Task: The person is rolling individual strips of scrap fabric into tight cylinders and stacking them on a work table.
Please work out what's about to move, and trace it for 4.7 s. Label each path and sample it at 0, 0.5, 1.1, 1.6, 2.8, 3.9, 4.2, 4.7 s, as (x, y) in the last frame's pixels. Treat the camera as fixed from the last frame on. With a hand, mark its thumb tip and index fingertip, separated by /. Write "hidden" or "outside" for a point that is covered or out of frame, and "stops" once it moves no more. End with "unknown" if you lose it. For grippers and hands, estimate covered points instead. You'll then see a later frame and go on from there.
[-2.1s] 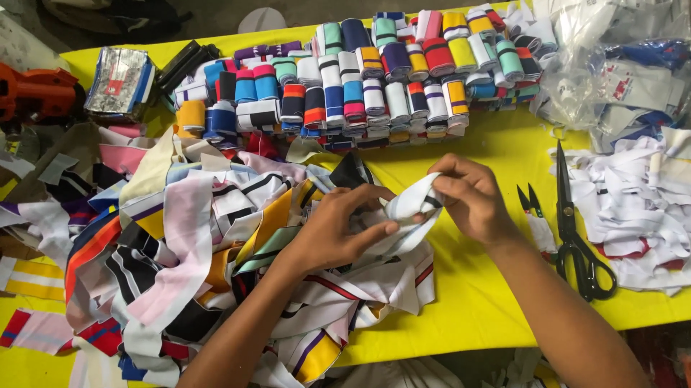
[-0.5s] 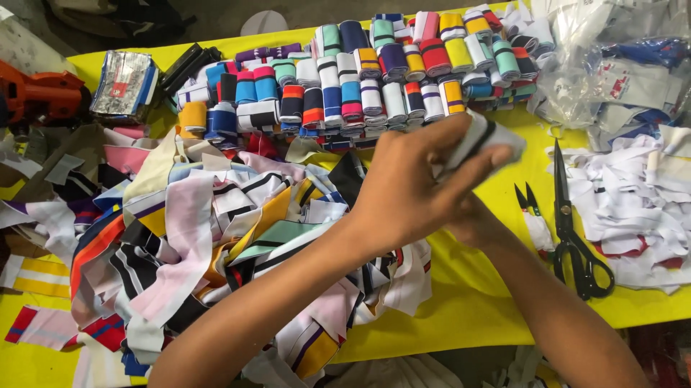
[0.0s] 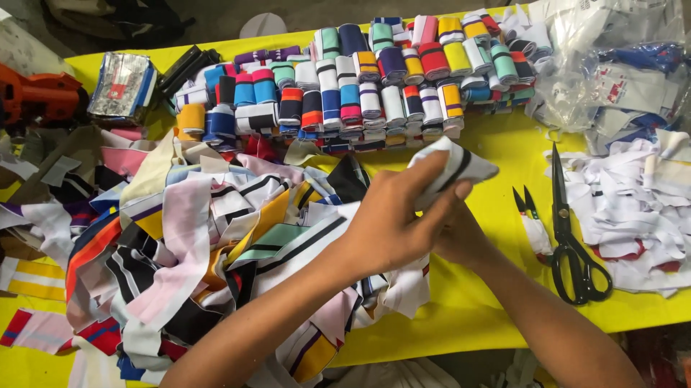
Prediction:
white fabric strip with black stripe: (451, 170) (471, 168) (446, 190) (446, 191) (389, 198) (390, 197) (387, 200) (394, 202)
white fabric strip with red stripe: (406, 289) (428, 225) (392, 217) (398, 298) stops
left hand: (465, 190)/(461, 186) (425, 242)/(429, 211) (381, 213)/(403, 182) (356, 204)/(347, 182) (382, 206)/(402, 170) (377, 200)/(382, 184) (378, 198)/(385, 195) (384, 203)/(387, 198)
right hand: (414, 226)/(405, 210) (503, 168)/(482, 134) (493, 184)/(483, 173) (461, 195)/(488, 168) (405, 210)/(397, 202) (404, 200)/(403, 199) (393, 210)/(393, 190) (395, 208)/(392, 196)

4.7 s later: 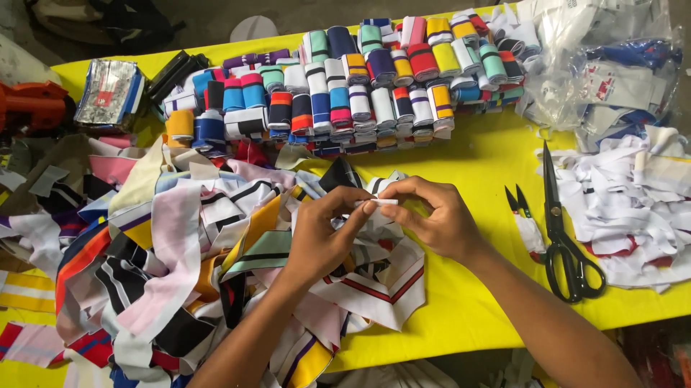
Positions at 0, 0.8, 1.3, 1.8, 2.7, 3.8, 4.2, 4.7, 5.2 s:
left hand: (373, 204)/(376, 200) (369, 201)/(374, 194) (369, 203)/(373, 196) (373, 202)/(378, 202) (369, 204)/(373, 195) (351, 204)/(373, 205) (371, 209)/(372, 199) (370, 200)/(372, 196) (347, 205)/(372, 201)
right hand: (385, 209)/(381, 198) (393, 196)/(386, 189) (389, 201)/(385, 198) (387, 204)/(384, 203) (383, 206)/(380, 199) (397, 209)/(385, 205) (385, 210)/(382, 182) (383, 210)/(380, 188) (392, 206)/(384, 199)

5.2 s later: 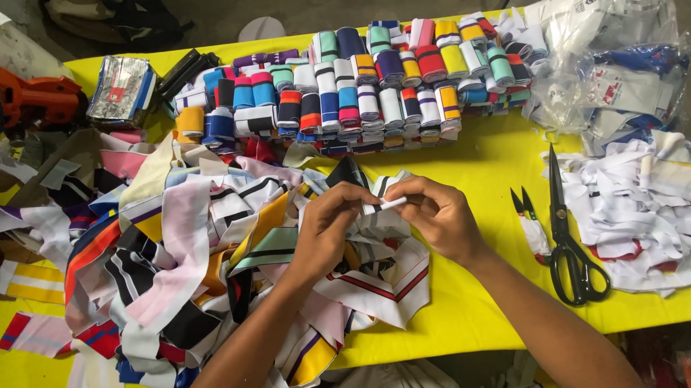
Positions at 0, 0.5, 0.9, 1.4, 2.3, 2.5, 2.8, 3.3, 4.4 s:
left hand: (354, 203)/(378, 199) (375, 204)/(384, 196) (376, 206)/(381, 196) (359, 206)/(379, 197) (376, 201)/(379, 190) (376, 200)/(381, 189) (374, 199)/(380, 192) (370, 204)/(377, 194) (373, 206)/(380, 194)

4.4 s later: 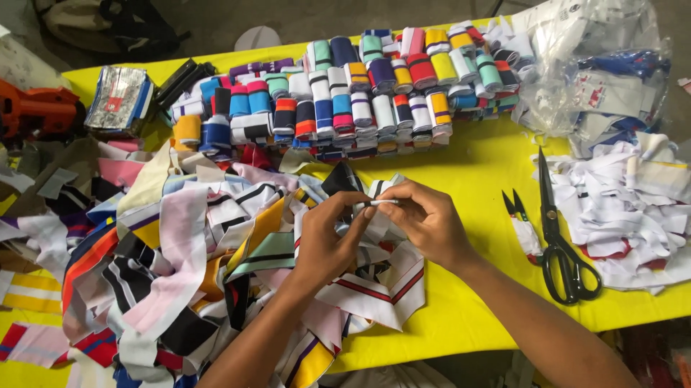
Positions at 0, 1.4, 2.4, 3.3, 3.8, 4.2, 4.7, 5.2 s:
left hand: (367, 210)/(373, 198) (367, 212)/(376, 203) (366, 205)/(368, 194) (370, 207)/(375, 192) (366, 208)/(372, 195) (365, 208)/(376, 198) (369, 209)/(370, 197) (361, 203)/(366, 186)
right hand: (383, 207)/(380, 198) (392, 213)/(377, 202) (385, 204)/(380, 195) (383, 204)/(381, 197) (386, 208)/(383, 195) (395, 205)/(382, 196) (381, 209)/(379, 195) (384, 204)/(373, 172)

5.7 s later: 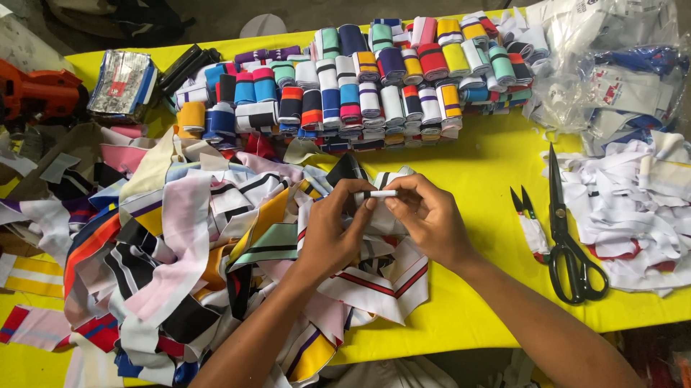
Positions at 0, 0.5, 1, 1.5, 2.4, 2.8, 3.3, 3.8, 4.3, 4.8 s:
left hand: (373, 202)/(376, 186) (350, 194)/(379, 188) (374, 198)/(375, 177) (372, 199)/(373, 187) (366, 199)/(372, 187) (376, 198)/(373, 178) (372, 197)/(376, 186) (372, 204)/(377, 189) (352, 199)/(374, 188) (372, 200)/(368, 174)

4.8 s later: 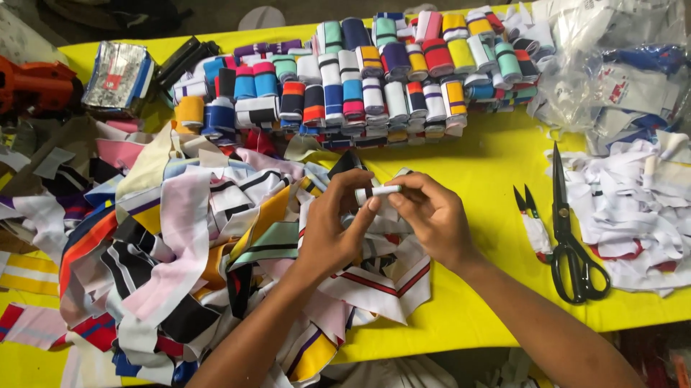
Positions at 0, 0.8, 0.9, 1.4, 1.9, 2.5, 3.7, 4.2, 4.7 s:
left hand: (375, 198)/(371, 172) (376, 202)/(382, 186) (370, 200)/(377, 183) (379, 203)/(382, 190) (375, 198)/(378, 184) (373, 203)/(375, 186) (373, 199)/(377, 181) (380, 204)/(375, 183) (371, 205)/(382, 189)

